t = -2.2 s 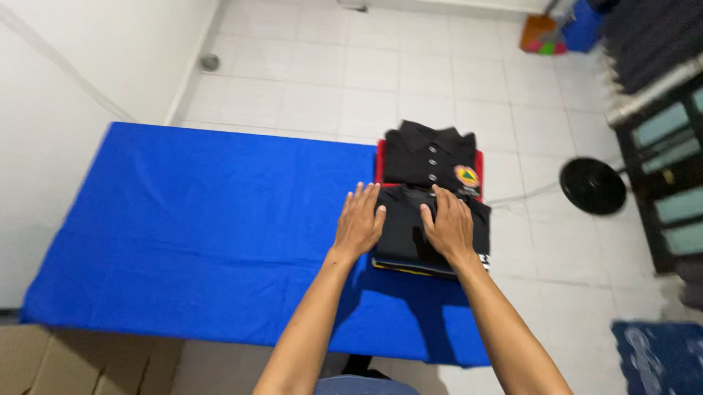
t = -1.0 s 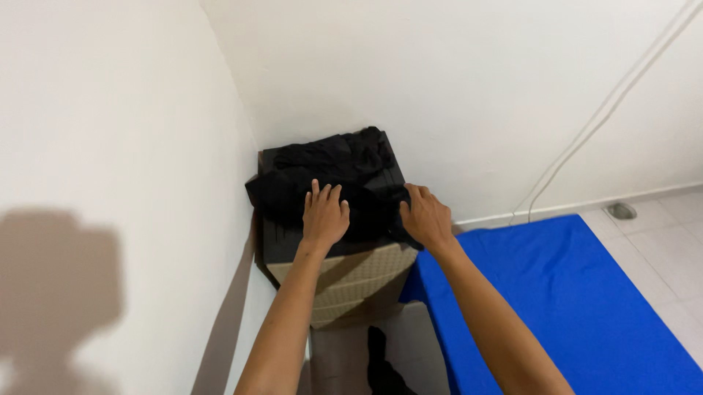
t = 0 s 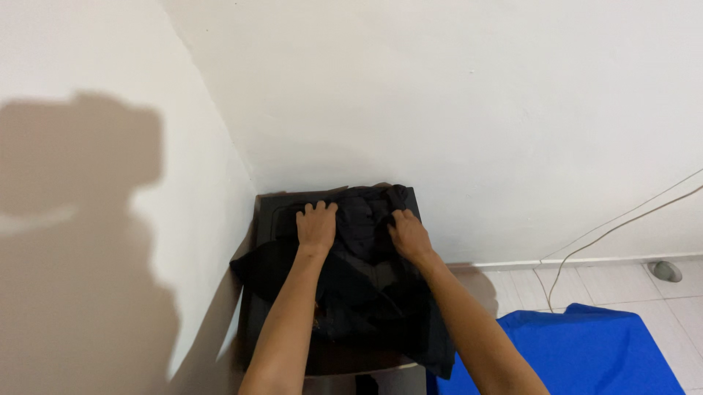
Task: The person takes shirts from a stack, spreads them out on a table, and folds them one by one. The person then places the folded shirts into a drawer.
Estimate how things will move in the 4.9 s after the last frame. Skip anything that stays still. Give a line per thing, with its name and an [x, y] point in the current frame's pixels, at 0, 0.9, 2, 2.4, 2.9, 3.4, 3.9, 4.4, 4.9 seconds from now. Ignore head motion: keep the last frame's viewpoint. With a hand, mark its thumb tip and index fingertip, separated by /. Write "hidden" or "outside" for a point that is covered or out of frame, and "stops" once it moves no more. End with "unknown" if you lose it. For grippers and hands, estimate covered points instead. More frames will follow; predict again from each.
black T-shirt with small chest logo: [358, 217] [576, 384] outside outside outside outside outside outside outside
left hand: [327, 219]/[332, 208] [520, 319]/[539, 305] outside outside outside outside outside outside outside
right hand: [390, 226]/[396, 218] [644, 394]/[656, 393] outside outside outside outside outside outside outside

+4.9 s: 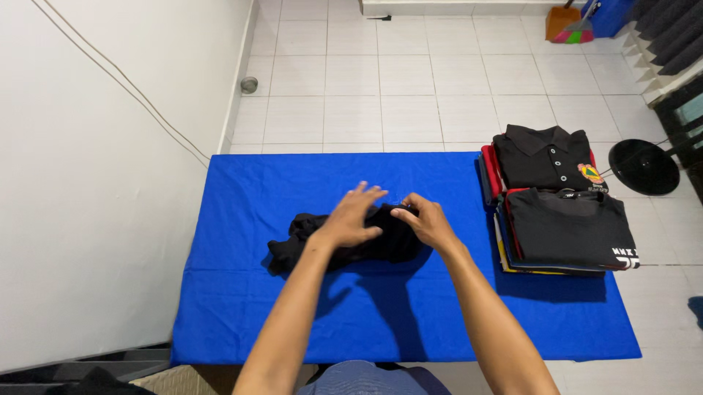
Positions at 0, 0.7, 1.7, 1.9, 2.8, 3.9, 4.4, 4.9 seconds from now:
black T-shirt with small chest logo: [357, 240] [342, 221] [322, 210] [320, 201] [339, 218] [333, 227] [329, 228] [335, 223]
left hand: [378, 229]/[383, 193] [305, 183]/[319, 172] [317, 165]/[324, 154] [288, 160]/[295, 147] [270, 210]/[268, 208] [247, 226]/[242, 218] [239, 218]/[238, 211] [232, 216]/[233, 213]
right hand: [394, 211]/[405, 208] [409, 221]/[411, 216] [334, 202]/[343, 197] [357, 180]/[360, 177] [414, 204]/[410, 202] [425, 223]/[427, 228] [421, 235]/[428, 234] [454, 198]/[451, 208]

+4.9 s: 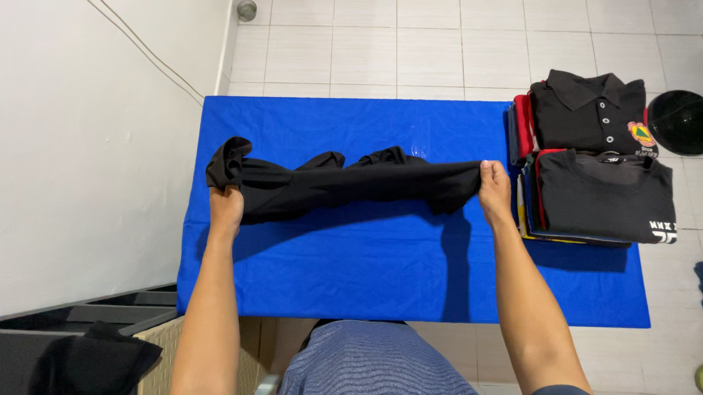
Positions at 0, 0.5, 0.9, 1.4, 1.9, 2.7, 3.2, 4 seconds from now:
black T-shirt with small chest logo: [346, 184] [338, 187] [347, 172] [365, 164] [364, 162] [366, 159] [391, 86] [353, 142]
left hand: [230, 173]/[231, 168] [231, 175]/[233, 167] [221, 131]/[243, 125] [276, 166]/[272, 137] [247, 159]/[253, 144] [245, 121]/[237, 123] outside [227, 194]/[233, 201]
right hand: [484, 160]/[478, 171] [455, 192]/[452, 189] [497, 139]/[491, 145] [518, 137]/[511, 143] [523, 146]/[515, 128] [497, 132]/[503, 128] outside [524, 178]/[520, 177]

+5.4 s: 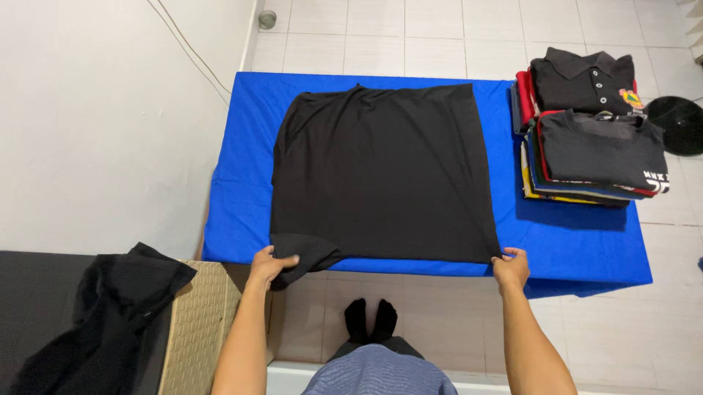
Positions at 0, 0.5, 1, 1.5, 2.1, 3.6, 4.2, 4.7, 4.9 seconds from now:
left hand: [293, 259]/[272, 248] [273, 216]/[269, 219] [280, 142]/[266, 142] [291, 107]/[281, 109] [302, 104]/[304, 105] [300, 85]/[285, 84] [280, 146]/[270, 146] [274, 158]/[263, 166] [290, 186]/[270, 193]
right hand: [493, 259]/[506, 252] [495, 239]/[513, 234] [471, 166]/[489, 158] [458, 84]/[477, 75] [322, 68]/[328, 76] [467, 89]/[479, 90] [468, 133]/[490, 127] [483, 172]/[498, 179] [480, 198]/[496, 198]

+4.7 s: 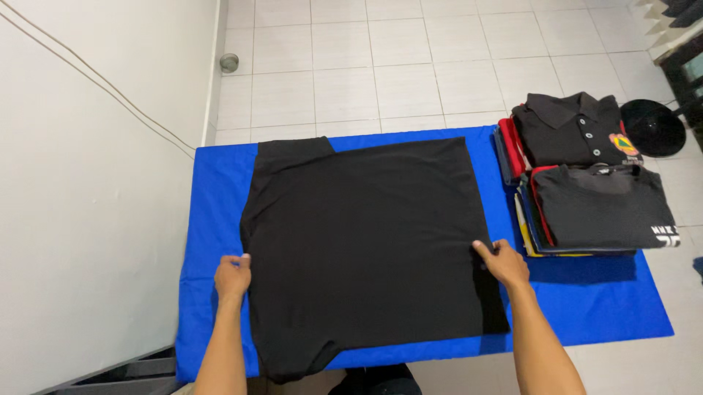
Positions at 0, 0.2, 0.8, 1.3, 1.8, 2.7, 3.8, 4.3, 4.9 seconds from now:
left hand: [248, 255]/[237, 261] [270, 283]/[248, 292] [266, 315]/[247, 311] [273, 331]/[247, 331] [259, 325]/[235, 329] [354, 315]/[345, 287] [298, 266]/[280, 246] [285, 227]/[262, 213] [305, 165]/[293, 153]
right hand: [480, 245]/[495, 249] [480, 273]/[497, 268] [483, 303]/[500, 305] [488, 314]/[506, 323] [496, 307]/[507, 304] [374, 313]/[382, 284] [432, 252]/[450, 231] [442, 207]/[457, 189] [419, 155]/[428, 138]

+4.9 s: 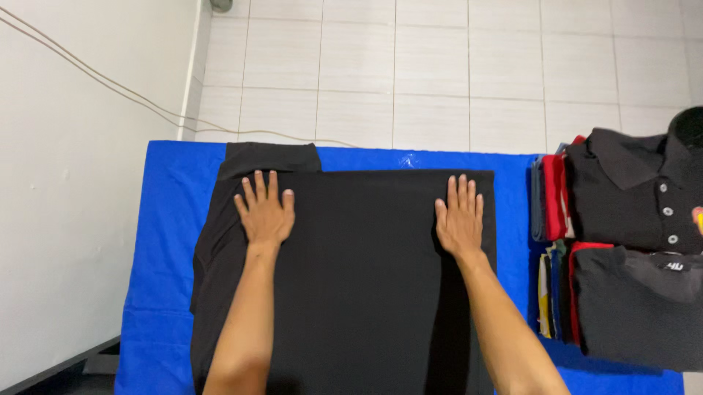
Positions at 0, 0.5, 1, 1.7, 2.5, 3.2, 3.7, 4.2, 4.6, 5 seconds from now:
black T-shirt with small chest logo: [349, 287] [349, 287] [349, 287] [349, 287] [349, 287] [349, 287] [349, 287] [351, 290] [349, 291] [354, 273]
left hand: [285, 195]/[271, 175] [288, 198]/[270, 173] [316, 218]/[308, 191] [234, 276]/[210, 255] [248, 373]/[229, 344] outside outside outside outside outside
right hand: [440, 201]/[455, 178] [429, 207]/[442, 180] [416, 217]/[430, 190] [449, 269]/[474, 243] [429, 372]/[454, 349] outside outside outside outside [502, 394]/[501, 384]

